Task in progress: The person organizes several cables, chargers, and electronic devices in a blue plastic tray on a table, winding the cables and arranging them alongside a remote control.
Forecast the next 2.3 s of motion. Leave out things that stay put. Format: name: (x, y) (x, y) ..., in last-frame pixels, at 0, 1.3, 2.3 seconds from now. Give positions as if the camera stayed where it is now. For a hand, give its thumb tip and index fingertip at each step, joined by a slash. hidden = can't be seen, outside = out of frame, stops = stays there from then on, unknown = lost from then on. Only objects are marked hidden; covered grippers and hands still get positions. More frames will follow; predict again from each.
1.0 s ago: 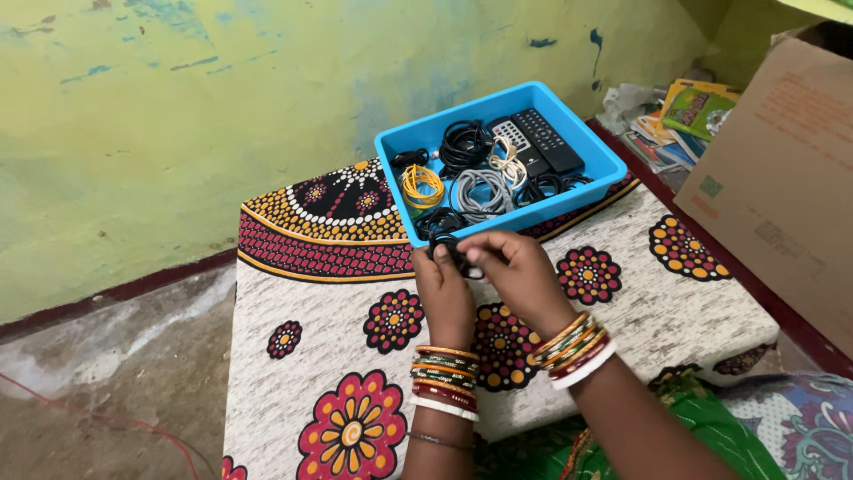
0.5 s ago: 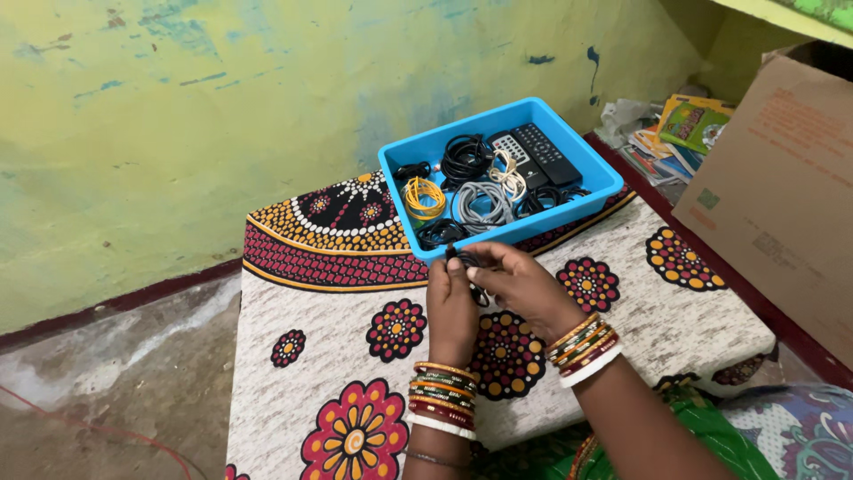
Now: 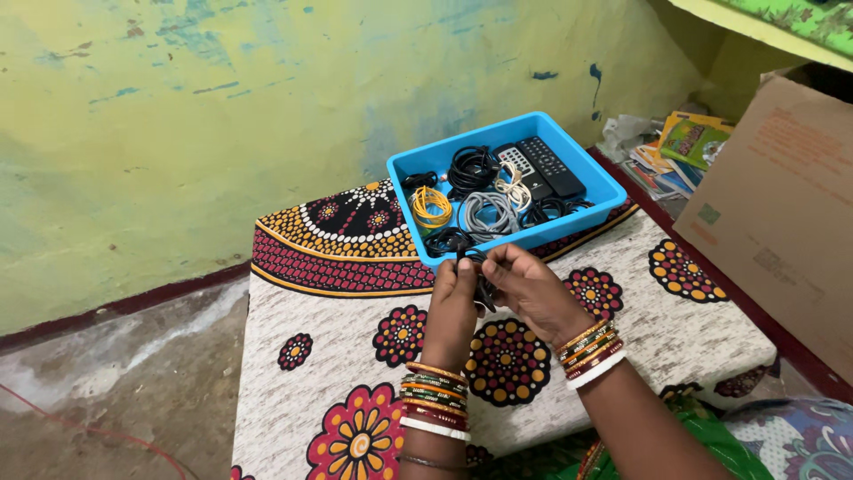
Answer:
left hand: (465, 260)/(477, 272) (480, 270)/(467, 272) (487, 268)/(479, 260)
right hand: (492, 263)/(486, 265) (509, 250)/(501, 245) (502, 259)/(501, 241)

